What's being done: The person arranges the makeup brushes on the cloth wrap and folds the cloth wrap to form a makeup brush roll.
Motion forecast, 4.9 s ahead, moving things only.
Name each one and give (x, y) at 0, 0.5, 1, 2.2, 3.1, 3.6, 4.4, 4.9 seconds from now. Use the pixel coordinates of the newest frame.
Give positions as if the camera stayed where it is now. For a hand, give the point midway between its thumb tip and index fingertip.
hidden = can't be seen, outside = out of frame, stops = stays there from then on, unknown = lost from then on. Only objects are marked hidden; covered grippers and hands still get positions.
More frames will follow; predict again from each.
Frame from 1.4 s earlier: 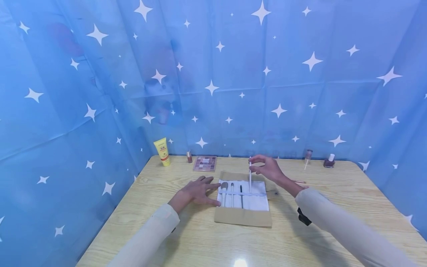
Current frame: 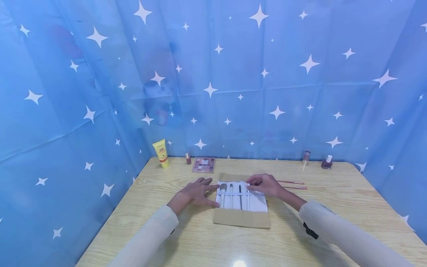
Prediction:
right hand: (253, 186) (253, 190) (254, 194) (273, 185) (301, 183) (306, 188) (307, 189) (303, 177)

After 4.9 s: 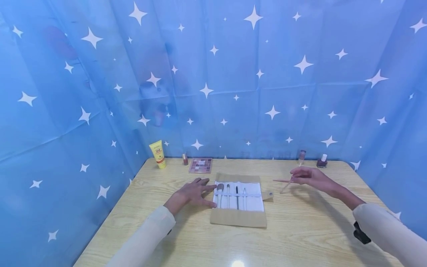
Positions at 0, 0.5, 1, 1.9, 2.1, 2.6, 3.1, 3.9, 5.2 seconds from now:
thin pink makeup brush: (288, 184) (281, 178) (271, 174) (255, 180) (252, 183) (251, 185) (251, 192) (253, 201) (252, 201)
right hand: (299, 176) (289, 168) (275, 167) (258, 170) (256, 173) (255, 176) (255, 182) (258, 191) (263, 187)

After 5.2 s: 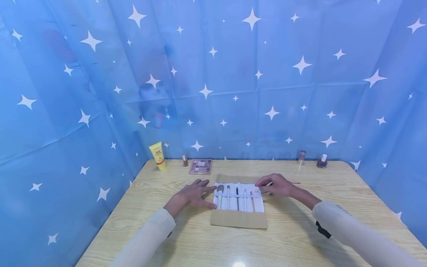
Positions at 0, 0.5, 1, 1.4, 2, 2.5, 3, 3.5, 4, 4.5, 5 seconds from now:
thin pink makeup brush: (294, 182) (294, 182) (294, 182) (285, 181) (286, 181) (288, 183) (290, 181) (284, 178) (279, 177) (269, 176) (262, 178)
right hand: (264, 188) (279, 176) (293, 176) (298, 181) (299, 184) (303, 182) (301, 177) (294, 169) (284, 170) (274, 169) (266, 171)

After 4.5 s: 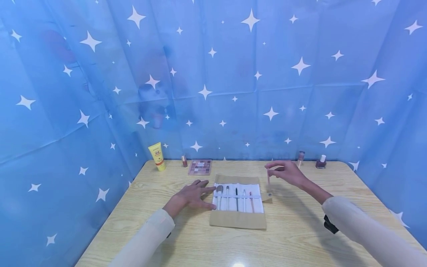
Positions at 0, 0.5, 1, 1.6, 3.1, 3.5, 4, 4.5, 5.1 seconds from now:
thin white makeup brush: (244, 201) (244, 201) (244, 201) (244, 201) (244, 201) (244, 201) (244, 201) (247, 197) (250, 191)
thin pink makeup brush: (252, 202) (252, 202) (252, 202) (252, 202) (252, 202) (252, 202) (252, 202) (255, 195) (252, 187)
thin pink makeup brush: (268, 177) (261, 179) (256, 184) (256, 192) (257, 203) (257, 204) (258, 198) (258, 191) (253, 184)
tan and white cloth brush wrap: (238, 202) (238, 202) (238, 202) (238, 202) (238, 202) (238, 202) (240, 200) (241, 200) (247, 201)
right hand: (273, 170) (265, 171) (260, 174) (259, 181) (261, 197) (261, 198) (257, 204) (266, 211) (274, 191)

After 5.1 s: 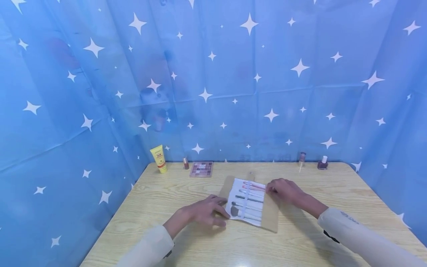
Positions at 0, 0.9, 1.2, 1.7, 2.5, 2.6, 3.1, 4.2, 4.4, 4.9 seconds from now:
tan and white cloth brush wrap: (248, 202) (249, 201) (248, 199) (246, 200) (247, 200) (246, 200) (244, 196) (240, 196) stops
left hand: (233, 222) (235, 217) (232, 215) (229, 202) (237, 207) (236, 205) (234, 192) (244, 183) stops
right hand: (275, 192) (273, 219) (274, 214) (272, 199) (270, 207) (270, 204) (267, 190) (250, 192) stops

